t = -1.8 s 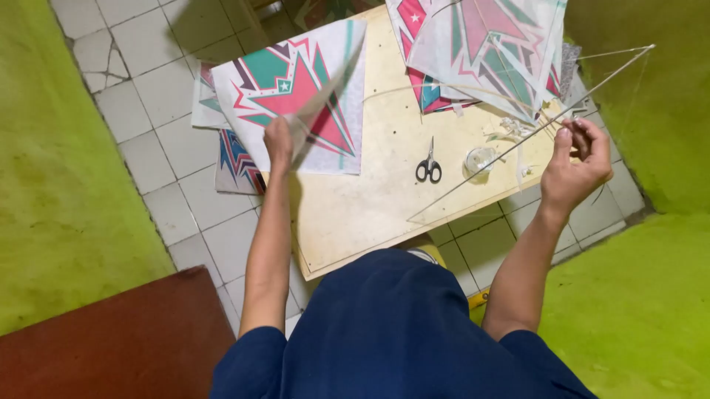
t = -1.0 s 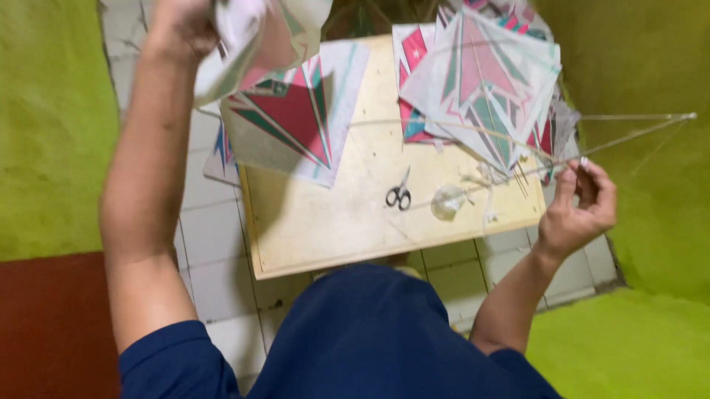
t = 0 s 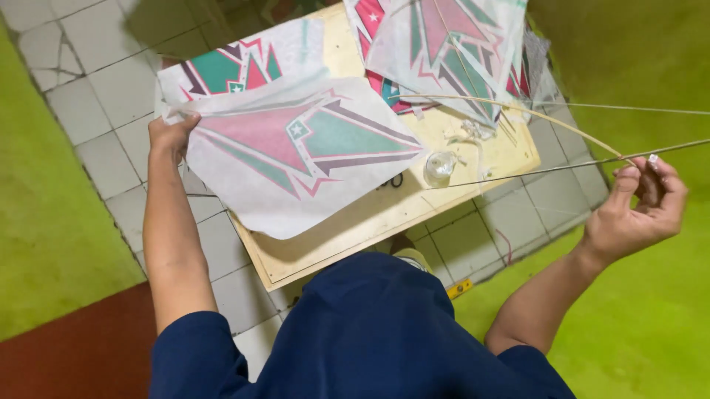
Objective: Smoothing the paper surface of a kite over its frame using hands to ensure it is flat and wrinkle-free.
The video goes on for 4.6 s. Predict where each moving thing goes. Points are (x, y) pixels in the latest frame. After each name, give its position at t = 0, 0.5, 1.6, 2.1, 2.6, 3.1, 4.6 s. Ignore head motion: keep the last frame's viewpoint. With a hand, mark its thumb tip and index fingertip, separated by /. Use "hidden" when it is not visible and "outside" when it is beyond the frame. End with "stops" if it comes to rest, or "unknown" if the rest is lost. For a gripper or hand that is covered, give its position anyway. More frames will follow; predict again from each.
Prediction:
white kite paper sheet with pink and green star print: (297, 144) (289, 139) (286, 143) (286, 143) (295, 147) (302, 144) (266, 173)
bamboo kite frame with string: (588, 162) (570, 194) (651, 201) outside (707, 115) (505, 95) (362, 118)
black-handled scissors: (392, 181) (392, 181) (407, 199) (452, 118) (463, 129) stops
left hand: (199, 116)/(190, 114) (312, 147)/(293, 121) (406, 211)/(402, 205) (455, 132)/(455, 127) (388, 175)/(384, 167) (278, 220)/(253, 224) (365, 140)/(352, 123)
right hand: (640, 168)/(653, 163) (616, 200)/(629, 200) (705, 209)/outside outside outside (558, 78)/(566, 76) (390, 118)/(389, 112)

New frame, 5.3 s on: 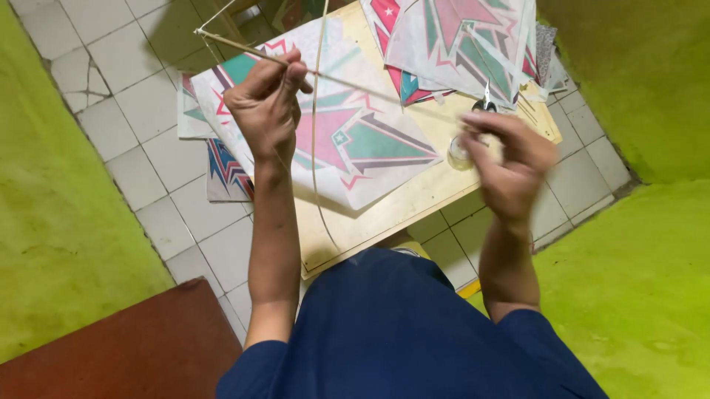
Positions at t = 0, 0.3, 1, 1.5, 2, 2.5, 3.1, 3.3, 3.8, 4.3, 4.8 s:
white kite paper sheet with pink and green star print: (331, 133) (331, 133) (330, 130) (330, 129) (329, 136) (322, 154) (337, 158) (340, 154) (334, 156) (332, 157) (327, 156)
bamboo kite frame with string: (338, 82) (338, 107) (369, 79) (385, 65) (367, 62) (376, 66) (322, 136) (325, 144) (320, 149) stops
left hand: (299, 64)/(295, 49) (309, 91)/(315, 79) (353, 185)/(336, 176) (324, 211)/(296, 212) (318, 220)/(315, 220) (306, 238)/(292, 233) (319, 230)/(312, 231) (310, 229)/(300, 227) (298, 228)/(297, 225) (295, 232)/(293, 230) (291, 238)/(290, 235)
right hand: (459, 135)/(472, 123) (340, 117)/(348, 99) unknown

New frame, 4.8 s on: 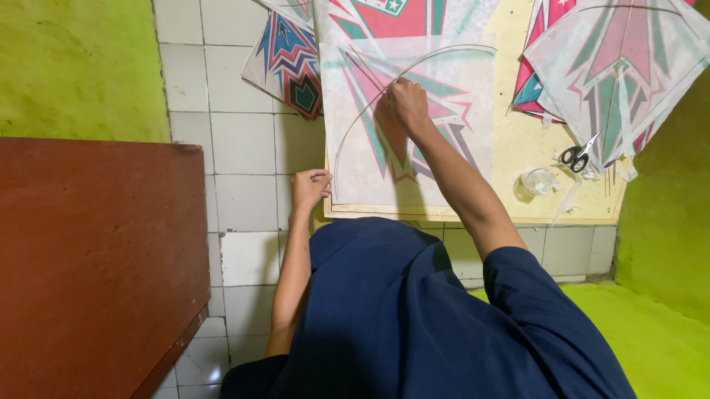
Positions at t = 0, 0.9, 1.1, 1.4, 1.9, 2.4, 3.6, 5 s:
right hand: (390, 95)/(393, 96) (388, 95)/(392, 101) (389, 95)/(393, 100) (385, 95)/(390, 97) (385, 96)/(389, 98) (385, 97)/(390, 98) (525, 154)/(524, 151) (459, 177)/(463, 176)

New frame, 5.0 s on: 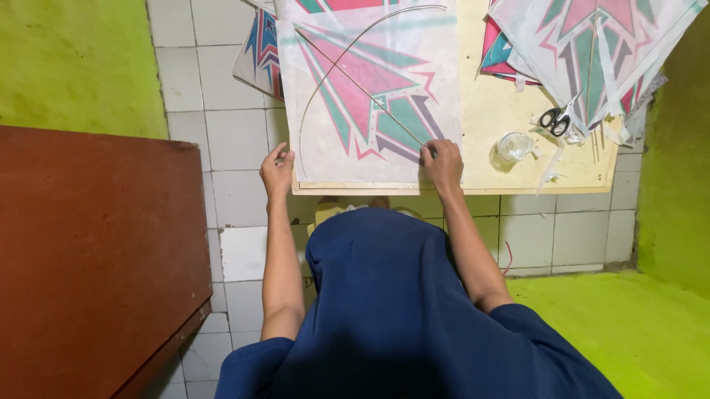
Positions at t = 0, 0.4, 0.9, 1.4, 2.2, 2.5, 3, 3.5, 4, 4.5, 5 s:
left hand: (292, 154)/(285, 145) (292, 132)/(287, 122) (291, 135)/(286, 122) (293, 125)/(287, 115) (380, 127)/(380, 100) (374, 116)/(370, 93) (330, 61)/(321, 47) (338, 70)/(322, 52) (356, 78)/(320, 52) (355, 83)/(320, 50) (360, 83)/(319, 47)
right hand: (422, 149)/(427, 148) (424, 150)/(429, 150) (425, 152)/(431, 151) (423, 161)/(425, 154) (427, 186)/(432, 160) (426, 184)/(435, 160) (429, 182)/(436, 162) (412, 166)/(432, 164) (413, 139)/(420, 160) (413, 148)/(423, 163) (411, 166)/(428, 164)

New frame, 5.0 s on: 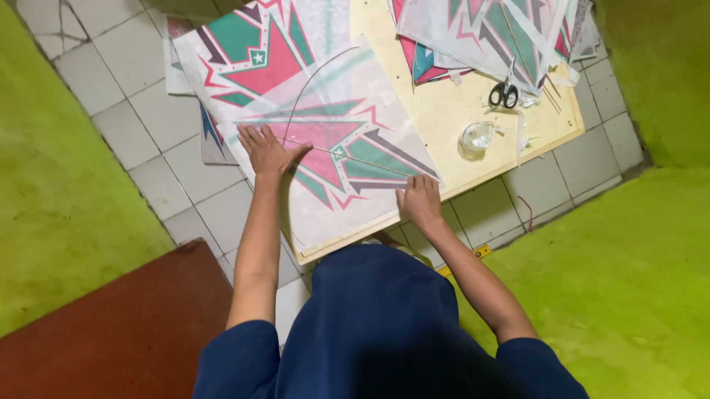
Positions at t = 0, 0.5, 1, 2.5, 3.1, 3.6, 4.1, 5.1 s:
left hand: (315, 146)/(266, 130) (316, 148)/(258, 125) (310, 147)/(254, 125) (381, 188)/(373, 166) stops
right hand: (397, 190)/(411, 180) (406, 194)/(411, 178) (388, 190)/(397, 173) (387, 193)/(397, 172) (386, 191)/(398, 165) (384, 195)/(396, 171) stops

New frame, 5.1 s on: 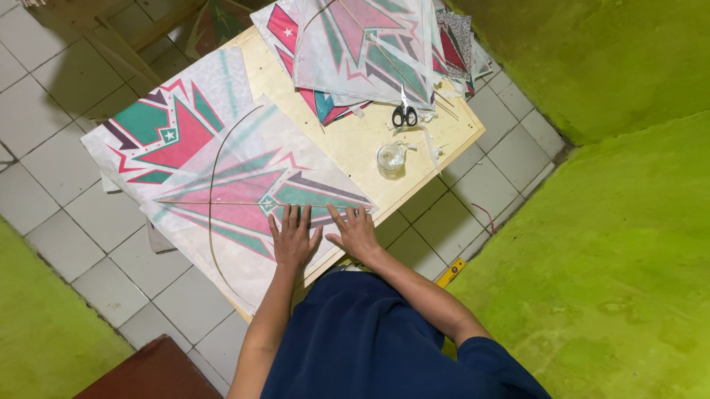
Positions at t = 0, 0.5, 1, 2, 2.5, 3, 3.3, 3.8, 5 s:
left hand: (322, 227)/(308, 207) (321, 227)/(311, 205) (321, 227)/(315, 206) (320, 225)/(316, 204) (322, 227)/(319, 205) (335, 215)/(327, 213) (337, 211)/(326, 210) (342, 204)/(321, 201) (343, 205)/(311, 196)
right hand: (326, 236)/(331, 205) (330, 239)/(334, 208) (326, 242)/(333, 208) (332, 235)/(334, 202) (331, 231)/(334, 204) (344, 224)/(341, 203) (349, 228)/(339, 203) (350, 225)/(342, 200) (352, 235)/(344, 212)

